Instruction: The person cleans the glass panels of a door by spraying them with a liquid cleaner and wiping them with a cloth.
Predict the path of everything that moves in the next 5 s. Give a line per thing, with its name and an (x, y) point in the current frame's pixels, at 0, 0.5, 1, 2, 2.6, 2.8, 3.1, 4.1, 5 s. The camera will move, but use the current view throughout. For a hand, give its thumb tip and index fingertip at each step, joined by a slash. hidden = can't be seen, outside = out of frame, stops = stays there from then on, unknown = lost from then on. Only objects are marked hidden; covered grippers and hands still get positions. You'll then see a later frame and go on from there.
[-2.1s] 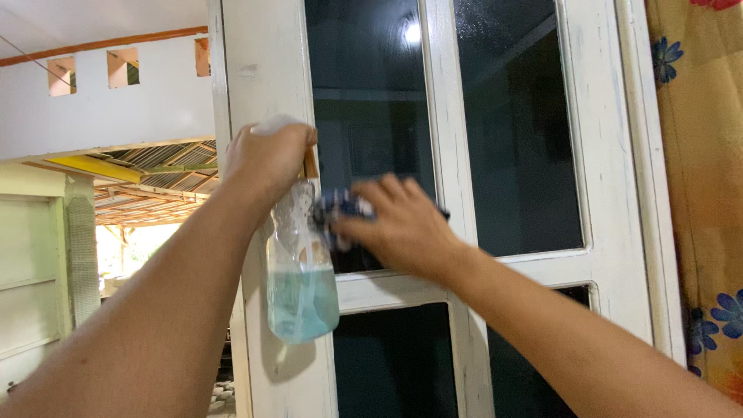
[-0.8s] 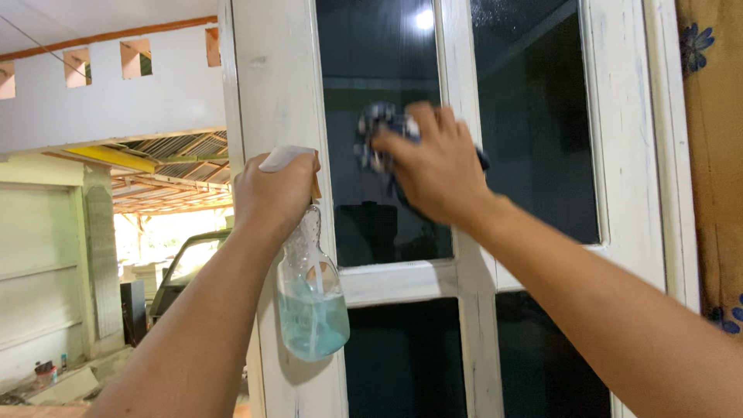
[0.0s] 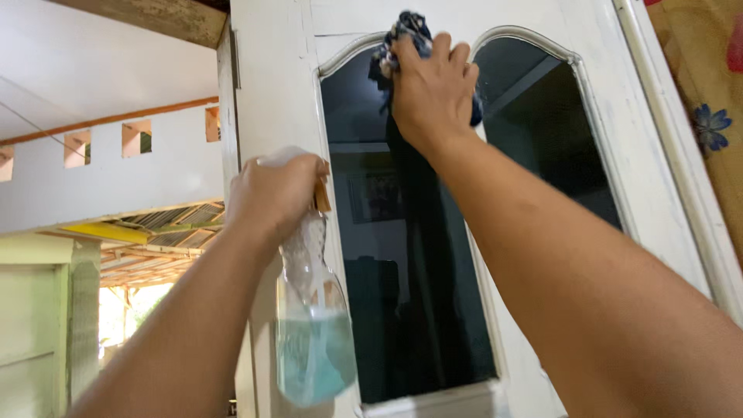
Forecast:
clear spray bottle with blue liquid: (308, 288) (310, 259) (304, 353) (395, 373) (396, 330) (394, 331) (385, 295) (366, 272) (373, 188)
blue and white patterned cloth: (409, 56) (337, 79) (364, 328) (492, 188) (484, 251) (442, 263) (485, 268) (438, 140) (394, 62)
left hand: (317, 161)/(315, 179) (313, 149)/(312, 164) (327, 219)/(316, 235) (409, 252)/(408, 254) (403, 235)/(401, 238) (403, 244)/(400, 252) (398, 222)/(391, 224) (381, 194)/(386, 203) (387, 111)/(377, 120)
right hand: (400, 80)/(398, 47) (337, 111)/(325, 85) (386, 349)/(354, 348) (480, 211)/(477, 185) (493, 269)/(473, 255) (446, 279)/(429, 267) (487, 303)/(475, 282) (433, 169)/(420, 145) (383, 104)/(377, 71)

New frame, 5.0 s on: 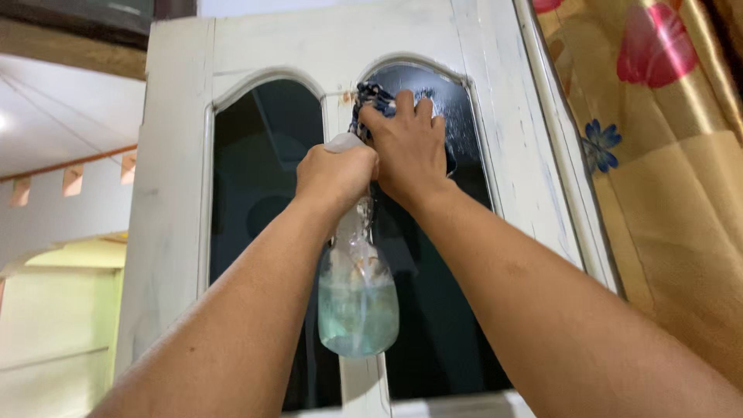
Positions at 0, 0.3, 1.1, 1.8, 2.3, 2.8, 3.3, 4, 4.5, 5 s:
clear spray bottle with blue liquid: (354, 253) (350, 219) (352, 292) (337, 295) (355, 295) (367, 317) (365, 329) (368, 324) stops
blue and white patterned cloth: (383, 107) (380, 72) (459, 209) (428, 70) (391, 128) (422, 228) (418, 235) (424, 316) (432, 277) (420, 285)
left hand: (369, 165)/(361, 173) (360, 133)/(356, 146) (365, 207)/(360, 208) (360, 187)/(362, 211) (371, 195)/(375, 211) (383, 222)/(382, 231) (378, 229)/(383, 238) (378, 228)/(388, 222) (384, 230)/(389, 245) (387, 232)/(383, 242)
right hand: (372, 153)/(364, 117) (371, 92)/(368, 68) (445, 241)/(444, 221) (415, 94)/(414, 69) (386, 158)/(378, 135) (431, 251)/(422, 252) (422, 271)/(411, 259) (431, 333)/(421, 327) (425, 320)/(424, 295) (403, 318)/(411, 303)

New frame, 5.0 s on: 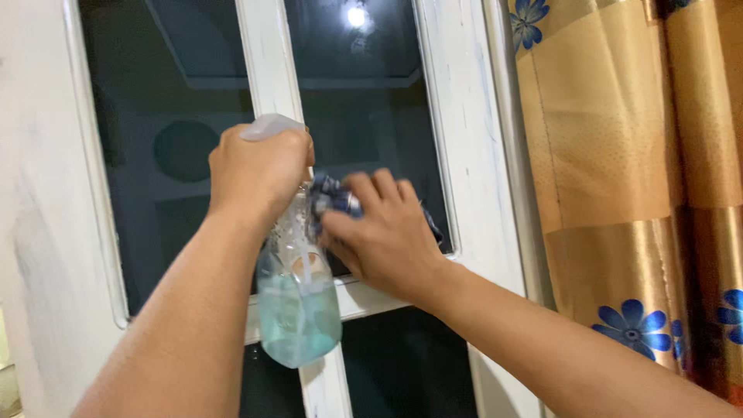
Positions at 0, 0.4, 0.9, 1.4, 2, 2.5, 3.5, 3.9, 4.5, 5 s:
clear spray bottle with blue liquid: (293, 248) (292, 256) (296, 260) (264, 222) (253, 158) (225, 188) outside outside outside outside
blue and white patterned cloth: (342, 204) (459, 236) (401, 37) (378, 80) (347, 93) outside (392, 274) (443, 354) outside outside
left hand: (301, 147)/(298, 161) (305, 151)/(293, 156) (305, 151)/(305, 151) (273, 109)/(278, 122) (255, 31)/(262, 52) (234, 51)/(243, 77) (339, 330)/(339, 296) outside outside outside
right hand: (325, 241)/(333, 224) (452, 265)/(458, 258) (380, 60)/(387, 36) (365, 117)/(369, 88) (351, 123)/(345, 104) outside (393, 316)/(386, 290) (436, 370)/(434, 349) outside outside

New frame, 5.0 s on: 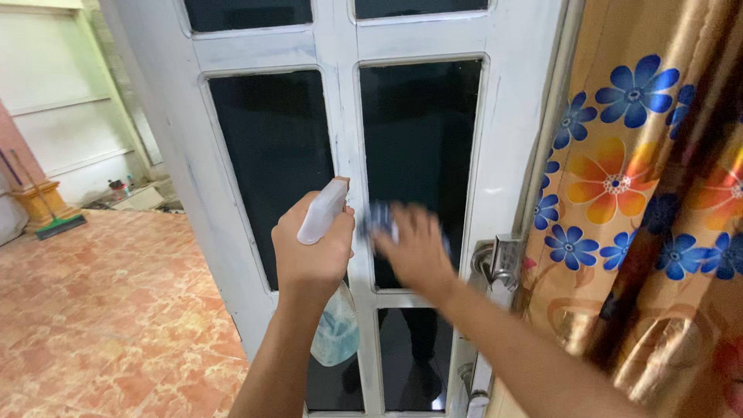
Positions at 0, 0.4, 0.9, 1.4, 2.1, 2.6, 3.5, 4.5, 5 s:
clear spray bottle with blue liquid: (331, 288) (329, 284) (332, 287) (334, 287) (338, 311) (332, 323) (338, 329) (326, 301) (311, 285)
blue and white patterned cloth: (385, 228) (379, 107) (379, 241) (463, 92) (443, 121) (406, 198) (420, 286) (385, 296) (358, 122)
left hand: (346, 214)/(350, 211) (340, 213)/(347, 198) (342, 216)/(349, 199) (344, 220)/(352, 194) (348, 242)/(357, 230) (342, 256)/(351, 240) (344, 268)/(352, 258) (335, 230)/(341, 218) (321, 217)/(327, 195)
right hand: (391, 242)/(374, 228) (385, 132)/(384, 93) (387, 256)/(374, 230) (444, 121)/(460, 77) (442, 156)/(449, 120) (409, 219)/(411, 189) (432, 302)/(420, 282) (367, 319)/(357, 309) (372, 140)/(349, 116)

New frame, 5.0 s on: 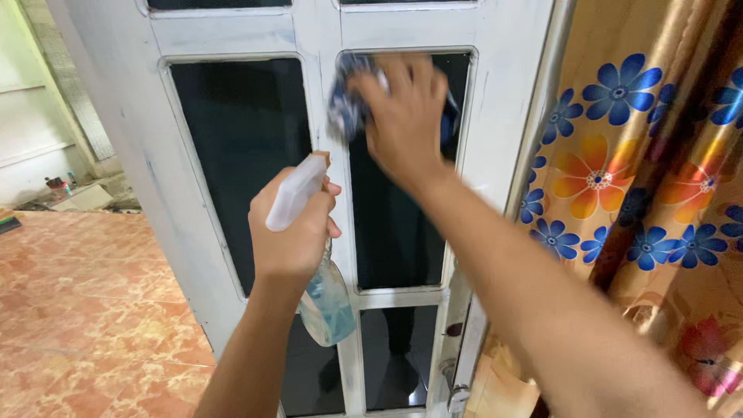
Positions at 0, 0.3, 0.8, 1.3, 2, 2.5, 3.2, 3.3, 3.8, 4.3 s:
clear spray bottle with blue liquid: (319, 265) (323, 274) (318, 273) (320, 271) (310, 281) (292, 283) (235, 279) (224, 285) (210, 282) (208, 293)
blue and white patterned cloth: (362, 98) (387, 275) (399, 94) (400, 221) (390, 270) (349, 158) (253, 75) (259, 130) (292, 123) (304, 272)
left hand: (329, 194)/(334, 172) (337, 200)/(341, 181) (333, 197)/(340, 185) (329, 201)/(337, 175) (322, 207)/(328, 186) (304, 212)/(311, 189) (236, 201)/(244, 180) (227, 208)/(232, 189) (214, 207)/(222, 180) (211, 215)/(219, 190)
right hand: (376, 117)/(354, 90) (387, 289)/(369, 274) (409, 119)/(387, 89) (412, 229)/(390, 209) (400, 280)/(377, 265) (364, 175)/(342, 148) (280, 91)/(238, 56) (287, 151)/(256, 124) (320, 138)/(289, 112) (313, 279)/(290, 274)

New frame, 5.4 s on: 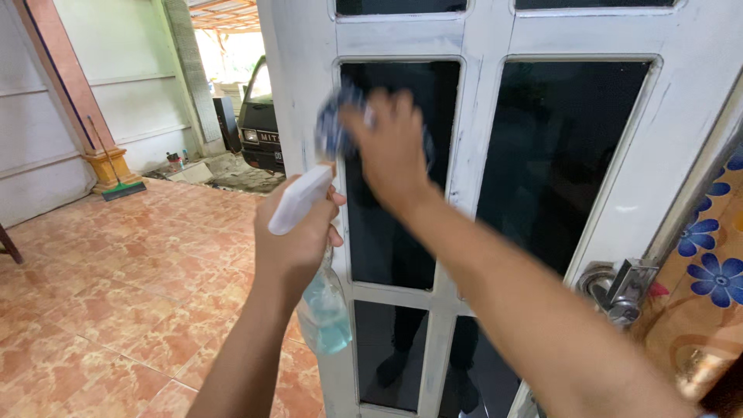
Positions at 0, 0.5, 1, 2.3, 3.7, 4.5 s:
clear spray bottle with blue liquid: (318, 276) (320, 273) (325, 272) (356, 261) (356, 264) (369, 258)
blue and white patterned cloth: (351, 123) (354, 144) (366, 270) (414, 82) (411, 239) (426, 203)
left hand: (331, 201)/(336, 174) (332, 200)/(336, 173) (335, 198)/(341, 171) (369, 189)/(372, 161) (367, 182)/(367, 155) (386, 183)/(387, 157)
right hand: (370, 140)/(348, 116) (371, 159)/(351, 132) (370, 273)/(354, 258) (424, 87)/(405, 60) (409, 252)/(395, 244) (423, 219)/(407, 205)

